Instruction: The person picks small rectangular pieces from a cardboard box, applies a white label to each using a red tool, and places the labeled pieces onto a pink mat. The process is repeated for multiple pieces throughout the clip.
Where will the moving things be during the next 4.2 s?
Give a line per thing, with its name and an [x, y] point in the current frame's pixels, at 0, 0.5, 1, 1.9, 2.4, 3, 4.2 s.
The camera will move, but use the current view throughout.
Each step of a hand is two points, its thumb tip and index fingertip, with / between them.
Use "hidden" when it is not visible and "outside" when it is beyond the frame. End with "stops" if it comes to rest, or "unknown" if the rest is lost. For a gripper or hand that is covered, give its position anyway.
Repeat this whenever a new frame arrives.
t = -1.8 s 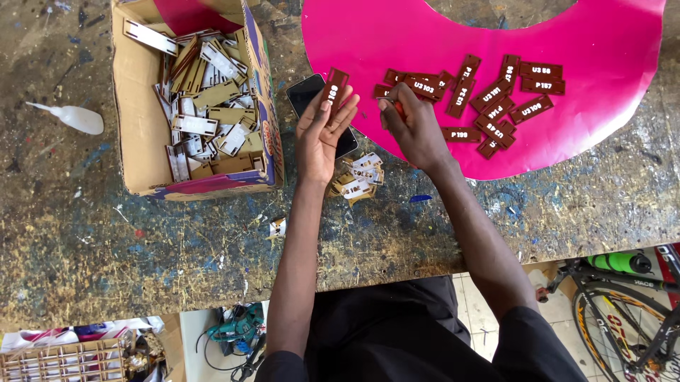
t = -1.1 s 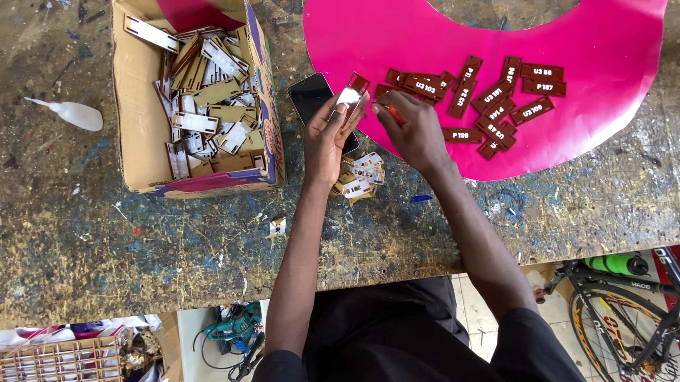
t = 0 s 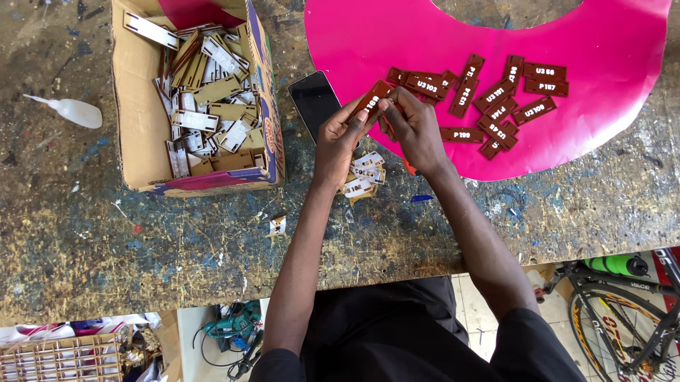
red-orange utility knife: [397, 141] [396, 139] [395, 139] [397, 140] [399, 139] [401, 120] [390, 146]
right hand: [385, 99]/[379, 118] [382, 102]/[381, 117] [384, 102]/[382, 118] [384, 101]/[382, 117] [385, 101]/[383, 116] [378, 106]/[381, 100] [380, 106]/[377, 114]

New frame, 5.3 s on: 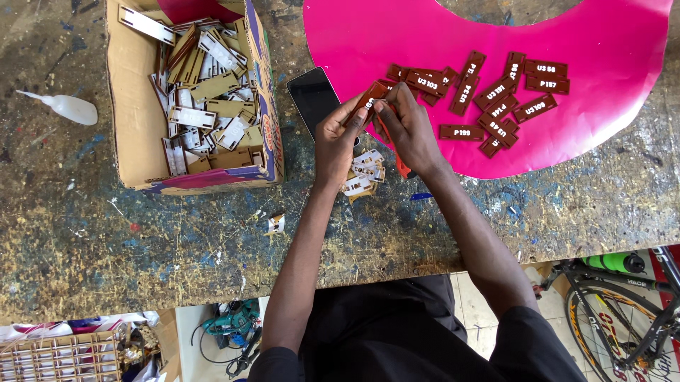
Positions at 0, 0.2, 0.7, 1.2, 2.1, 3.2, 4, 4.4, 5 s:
brown tag marked U3 169: [367, 104] [368, 104] [365, 102] [361, 100] [354, 96] [366, 95] [368, 100] [367, 99] [350, 93]
red-orange utility knife: [392, 144] [392, 143] [391, 139] [401, 114] [401, 115] [388, 150] [389, 148] [387, 145] [391, 116]
left hand: [367, 109]/[366, 88] [366, 109]/[368, 89] [363, 106]/[365, 86] [360, 105]/[361, 85] [343, 102]/[353, 77] [355, 106]/[363, 79] [357, 107]/[365, 82] [354, 107]/[362, 82] [337, 104]/[345, 74]
right hand: [382, 101]/[381, 111] [381, 103]/[381, 112] [382, 102]/[379, 109] [373, 106]/[379, 103] [374, 116]/[380, 94] [371, 107]/[373, 113] [371, 110]/[374, 114] [370, 110]/[373, 113] [367, 113]/[382, 112]

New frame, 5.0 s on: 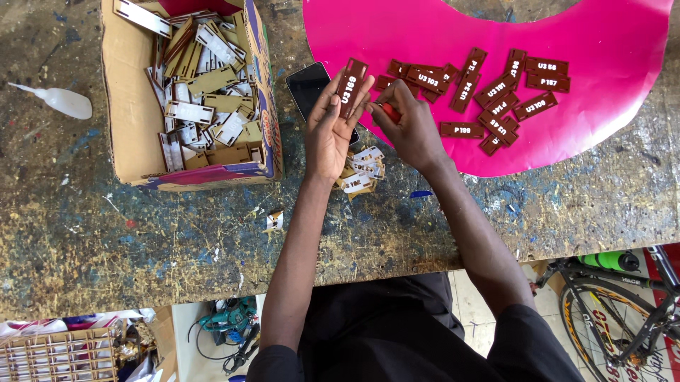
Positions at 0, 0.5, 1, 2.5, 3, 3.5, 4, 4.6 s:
brown tag marked U3 169: [350, 88] [354, 89] [357, 92] [389, 89] [440, 45] stops
red-orange utility knife: [391, 112] [385, 127] [393, 123] [437, 135] [428, 132] [409, 137] [397, 128] [389, 142]
paper-covered rectangular tag: hidden hidden hidden hidden hidden [206, 86] [346, 97] [333, 80]
left hand: [337, 99]/[345, 69] [342, 101]/[344, 71] [341, 102]/[345, 71] [359, 106]/[355, 89] [259, 76]/[268, 74] [191, 85]/[192, 89] [345, 88]/[348, 82] [338, 92]/[341, 79]
right hand: [367, 109]/[382, 108] [370, 127]/[357, 107] [378, 120]/[366, 93] [408, 84]/[409, 94] [410, 78]/[421, 80] [402, 85]/[401, 88] [400, 78]/[391, 84] [372, 102]/[367, 117]

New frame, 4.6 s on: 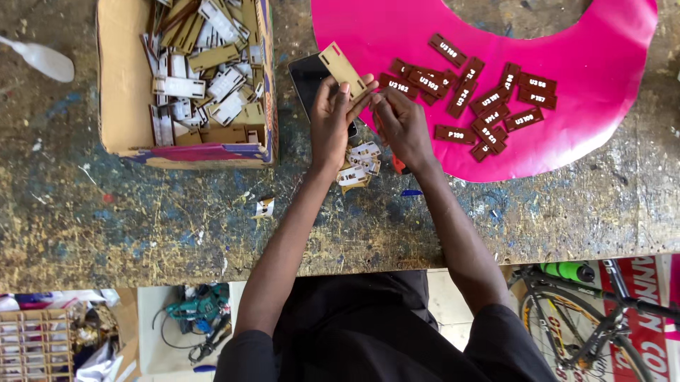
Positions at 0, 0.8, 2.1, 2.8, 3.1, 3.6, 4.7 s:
red-orange utility knife: [391, 140] [392, 142] [389, 139] [391, 141] [391, 140] [393, 140] [398, 114]
paper-covered rectangular tag: [343, 71] [349, 74] [349, 73] [350, 76] [351, 76] [351, 75] [353, 88]
left hand: [349, 84]/[352, 71] [355, 90]/[358, 79] [358, 88]/[360, 81] [359, 89]/[360, 85] [359, 89]/[360, 85] [360, 90]/[361, 86] [363, 90]/[349, 87]

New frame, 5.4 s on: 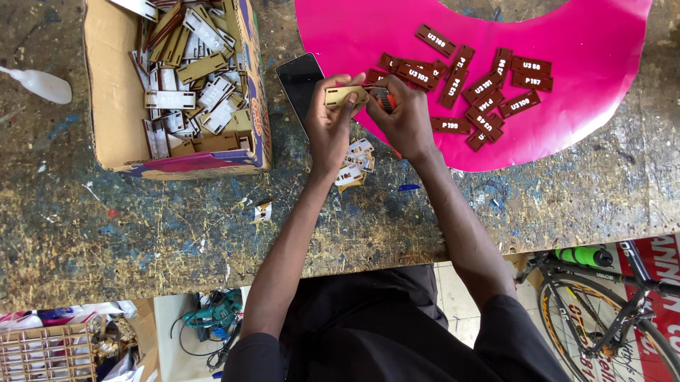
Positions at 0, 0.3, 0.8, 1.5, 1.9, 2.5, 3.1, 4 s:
red-orange utility knife: [392, 119] [386, 128] [389, 125] [394, 128] [386, 136] [397, 148] [394, 142] [391, 133]
paper-covered rectangular tag: [348, 97] [345, 95] [345, 88] [355, 94] [351, 95] [348, 102] [317, 91] [348, 95]
tan backing paper: hidden hidden hidden hidden [357, 100] [378, 104] [354, 150] [353, 157]
left hand: [355, 93]/[348, 79] [354, 92]/[351, 84] [342, 94]/[343, 80] [346, 94]/[357, 80] [347, 95]/[354, 76] [371, 115]/[365, 86] [322, 102]/[310, 61] [359, 95]/[359, 83]
right hand: [369, 97]/[372, 96] [365, 111]/[364, 107] [354, 101]/[368, 100] [365, 105]/[369, 108] [360, 115]/[366, 121] [392, 113]/[394, 121] [349, 162]/[345, 146] [367, 100]/[372, 107]

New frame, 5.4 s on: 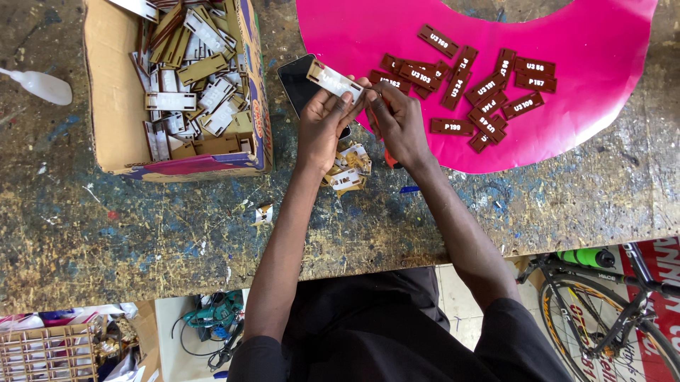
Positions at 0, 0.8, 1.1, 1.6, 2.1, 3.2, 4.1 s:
red-orange utility knife: [385, 136] [389, 134] [390, 133] [385, 136] [391, 134] [387, 115] [391, 124]
paper-covered rectangular tag: [335, 82] [338, 82] [336, 82] [336, 83] [336, 83] [347, 90] [348, 96]
left hand: [350, 95]/[352, 78] [356, 96]/[356, 81] [352, 94]/[353, 77] [353, 94]/[354, 76] [357, 94]/[356, 77] [346, 93]/[350, 75] [340, 92]/[345, 64]
right hand: [372, 93]/[366, 110] [369, 95]/[367, 114] [371, 92]/[368, 112] [371, 93]/[366, 112] [368, 93]/[369, 112] [364, 102]/[375, 108] [362, 109]/[368, 119]

